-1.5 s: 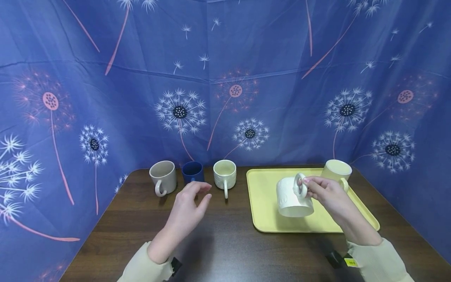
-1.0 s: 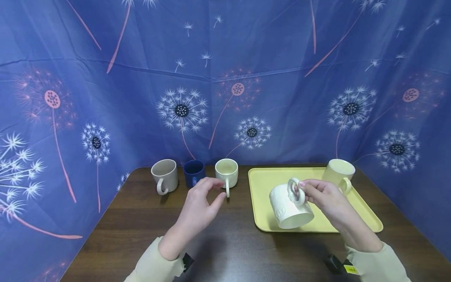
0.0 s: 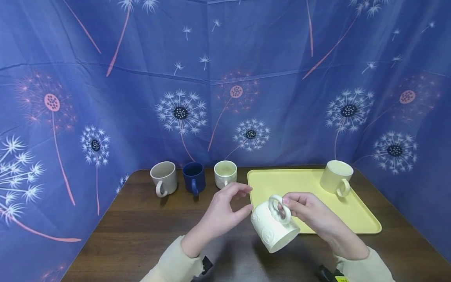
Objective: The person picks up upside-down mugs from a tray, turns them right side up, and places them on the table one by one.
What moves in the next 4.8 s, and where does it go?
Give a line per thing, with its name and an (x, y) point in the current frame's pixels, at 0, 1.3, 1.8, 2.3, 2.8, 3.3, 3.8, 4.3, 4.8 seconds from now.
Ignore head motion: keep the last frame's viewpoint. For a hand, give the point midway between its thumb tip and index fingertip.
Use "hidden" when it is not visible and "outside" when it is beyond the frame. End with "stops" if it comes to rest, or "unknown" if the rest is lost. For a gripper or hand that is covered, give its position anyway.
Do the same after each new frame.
white embossed mug: (274, 226) (262, 235) (256, 232) (253, 227) (253, 226) (257, 226) (261, 226) (267, 225) (272, 226)
left hand: (256, 200) (265, 210) (260, 209) (253, 204) (252, 203) (252, 204) stops
right hand: (287, 209) (275, 214) (270, 209) (270, 203) stops

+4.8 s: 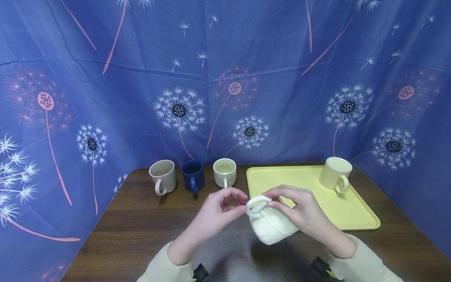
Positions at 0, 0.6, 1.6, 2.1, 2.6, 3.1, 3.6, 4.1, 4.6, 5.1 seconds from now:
white embossed mug: (273, 224) (274, 229) (276, 234) (275, 233) (270, 223) (257, 210) (246, 203) (238, 200) (232, 203) (229, 206)
left hand: (252, 205) (256, 214) (262, 228) (260, 233) (256, 233) (246, 229) (242, 229) (237, 228) (235, 229) (234, 230)
right hand: (271, 203) (267, 211) (266, 220) (264, 223) (268, 209) (288, 187) (308, 171) (326, 167) (338, 169) (345, 173)

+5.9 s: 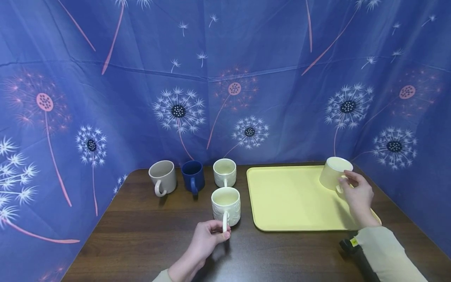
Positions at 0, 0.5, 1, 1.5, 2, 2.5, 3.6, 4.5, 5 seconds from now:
tall pale yellow mug: (336, 173) (336, 173) (336, 173) (336, 173) (335, 175) (336, 176) (334, 180) (329, 188) (324, 192)
left hand: (234, 235) (237, 242) (239, 248) (239, 249) (237, 247) (233, 243) (225, 227) (229, 220) (229, 218)
right hand: (351, 175) (354, 178) (353, 186) (352, 189) (350, 190) (350, 187) (347, 183) (344, 183) (340, 185)

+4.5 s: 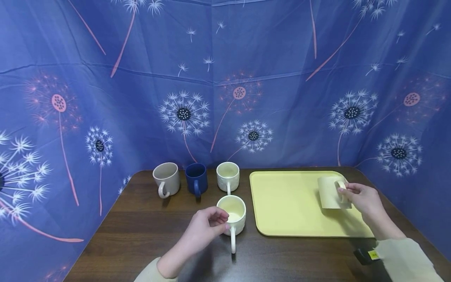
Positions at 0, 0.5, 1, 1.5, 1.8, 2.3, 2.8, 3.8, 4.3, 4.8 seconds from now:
tall pale yellow mug: (334, 193) (329, 197) (323, 199) (314, 201) (309, 201) (296, 207) (288, 215) (270, 227) (266, 229) (265, 231)
left hand: (234, 223) (234, 221) (232, 217) (234, 211) (235, 207) (239, 202) (244, 201) (258, 210) (262, 212) (266, 215)
right hand: (349, 189) (344, 190) (339, 190) (330, 190) (324, 189) (310, 192) (299, 201) (276, 214) (270, 215) (269, 215)

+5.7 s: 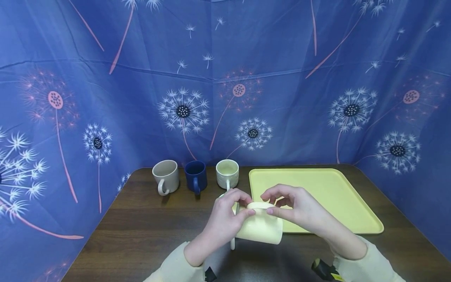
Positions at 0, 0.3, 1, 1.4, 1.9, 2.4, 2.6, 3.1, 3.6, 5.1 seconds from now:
tall pale yellow mug: (259, 224) (257, 221) (257, 219) (258, 219) (261, 223) (267, 225) (269, 227) (270, 231) (269, 240) (267, 235)
left hand: (258, 210) (254, 207) (252, 205) (251, 206) (251, 208) (253, 215) (253, 218) (254, 218) (260, 231) (258, 235)
right hand: (269, 207) (270, 205) (270, 205) (270, 206) (270, 207) (270, 207) (269, 209) (268, 216) (265, 226) (262, 227)

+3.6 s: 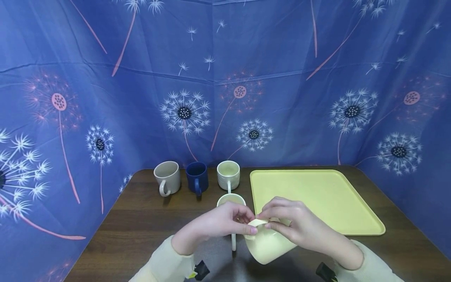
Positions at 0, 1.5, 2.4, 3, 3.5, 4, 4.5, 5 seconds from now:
tall pale yellow mug: (270, 240) (268, 236) (253, 210) (228, 193) (205, 188) (196, 192) (196, 197) (195, 201)
left hand: (261, 232) (259, 236) (240, 222) (218, 212) (199, 205) (194, 206) (195, 210) (195, 213)
right hand: (266, 226) (263, 228) (285, 203) (289, 202) (293, 202) (293, 203) (293, 210) (293, 212)

